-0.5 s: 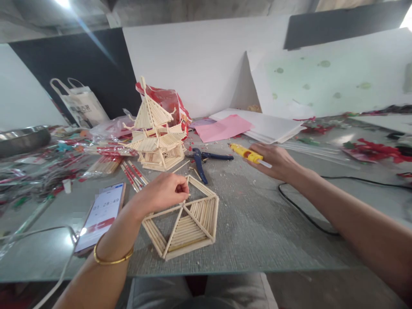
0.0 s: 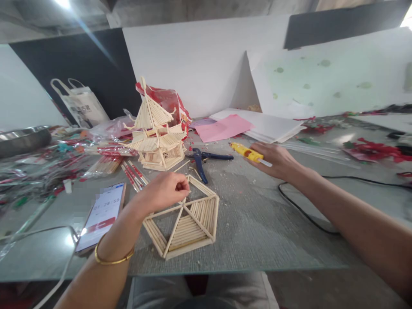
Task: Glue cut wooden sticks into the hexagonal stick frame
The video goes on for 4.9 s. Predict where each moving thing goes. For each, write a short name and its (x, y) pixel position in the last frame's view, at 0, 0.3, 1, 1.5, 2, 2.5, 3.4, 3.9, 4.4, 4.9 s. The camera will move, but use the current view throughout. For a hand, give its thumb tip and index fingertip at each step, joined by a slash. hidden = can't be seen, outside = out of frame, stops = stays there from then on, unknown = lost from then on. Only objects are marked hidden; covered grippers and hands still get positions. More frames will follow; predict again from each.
yellow hot glue gun: (249, 154) (249, 153) (243, 160) (236, 179) (237, 186) (236, 188) (235, 189) (235, 189) (239, 174) (232, 192)
short cut wooden stick: (189, 191) (190, 186) (192, 176) (195, 172) (195, 170) (197, 171) (196, 172) (197, 172) (191, 166) (190, 163)
left hand: (186, 193)/(186, 197) (187, 190)/(187, 193) (190, 178)/(188, 179) (195, 175)/(192, 174) (195, 174)/(191, 173) (197, 175)/(192, 174) (197, 176)/(193, 174) (199, 177)/(195, 175) (194, 170)/(190, 169) (189, 163)/(188, 164)
right hand: (250, 159)/(253, 158) (250, 159)/(253, 157) (245, 170)/(243, 163) (238, 180)/(240, 181) (236, 185)/(240, 187) (235, 188)/(240, 189) (234, 189)/(240, 191) (234, 190)/(241, 192) (240, 175)/(245, 179) (233, 188)/(236, 190)

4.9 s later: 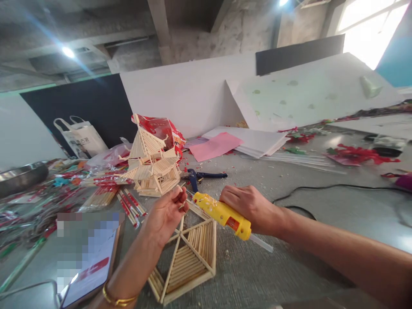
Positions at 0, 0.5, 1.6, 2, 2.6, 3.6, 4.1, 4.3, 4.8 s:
yellow hot glue gun: (224, 215) (224, 216) (227, 192) (241, 173) (240, 175) (239, 177) (240, 176) (243, 178) (251, 183)
short cut wooden stick: (182, 189) (185, 190) (184, 194) (183, 237) (184, 238) (184, 239) hidden hidden hidden
left hand: (180, 189)/(180, 190) (183, 190)/(183, 190) (185, 196)/(184, 195) (179, 238)/(179, 242) (178, 239)/(180, 247) (181, 240)/(181, 249) (176, 234)/(176, 239) (169, 252)/(167, 251) (172, 290)/(173, 266)
right hand: (224, 211)/(227, 212) (223, 211)/(227, 214) (230, 192)/(233, 192) (247, 177)/(248, 175) (245, 180)/(247, 178) (242, 183)/(246, 181) (244, 183)/(248, 180) (247, 188)/(250, 182) (204, 211)/(203, 216)

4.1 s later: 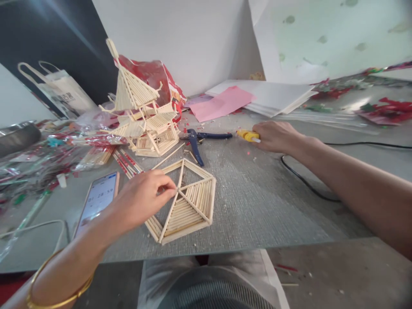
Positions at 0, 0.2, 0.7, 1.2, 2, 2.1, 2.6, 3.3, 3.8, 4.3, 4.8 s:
yellow hot glue gun: (249, 136) (251, 138) (260, 143) stops
hexagonal wooden stick frame: (180, 197) (180, 197) (176, 197) (176, 197) (177, 197) (176, 197) (173, 200) (166, 211) (144, 190) (173, 197) (185, 204)
left hand: (174, 190)/(175, 195) (166, 206)/(165, 205) (170, 236)/(171, 217) (177, 234)/(174, 216) (181, 237)/(174, 212) (185, 239)/(175, 206) (188, 246)/(174, 208) (192, 255)/(169, 226) (100, 203)/(112, 186) (148, 197)/(160, 196) (148, 229)/(159, 207)
right hand: (252, 142)/(258, 140) (255, 148)/(259, 142) (204, 169)/(203, 174) (179, 198)/(184, 199) (194, 175)/(198, 182) (202, 174)/(207, 181) (212, 184)/(212, 186) (207, 183)/(205, 185) (183, 148)/(187, 157) (182, 207)/(182, 206) (189, 210)/(190, 209)

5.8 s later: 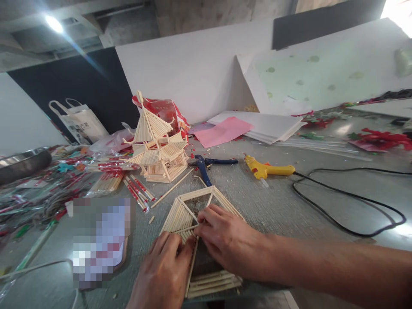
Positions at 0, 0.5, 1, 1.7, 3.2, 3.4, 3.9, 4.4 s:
hexagonal wooden stick frame: (199, 234) (202, 235) (192, 235) (191, 231) (195, 227) (197, 220) (197, 231) (198, 237)
left hand: (184, 253)/(191, 247) (162, 249)/(165, 228) (191, 286)/(175, 243) (196, 281)/(178, 236) (151, 263)/(150, 236) (151, 257)/(150, 233) (155, 258)/(156, 237) (159, 263)/(159, 241)
right hand: (206, 240)/(201, 242) (225, 203)/(224, 200) (213, 211)/(191, 221) (217, 193)/(189, 229) (213, 203)/(202, 211) (210, 191)/(204, 200) (202, 196)/(200, 202) (198, 203)/(206, 203)

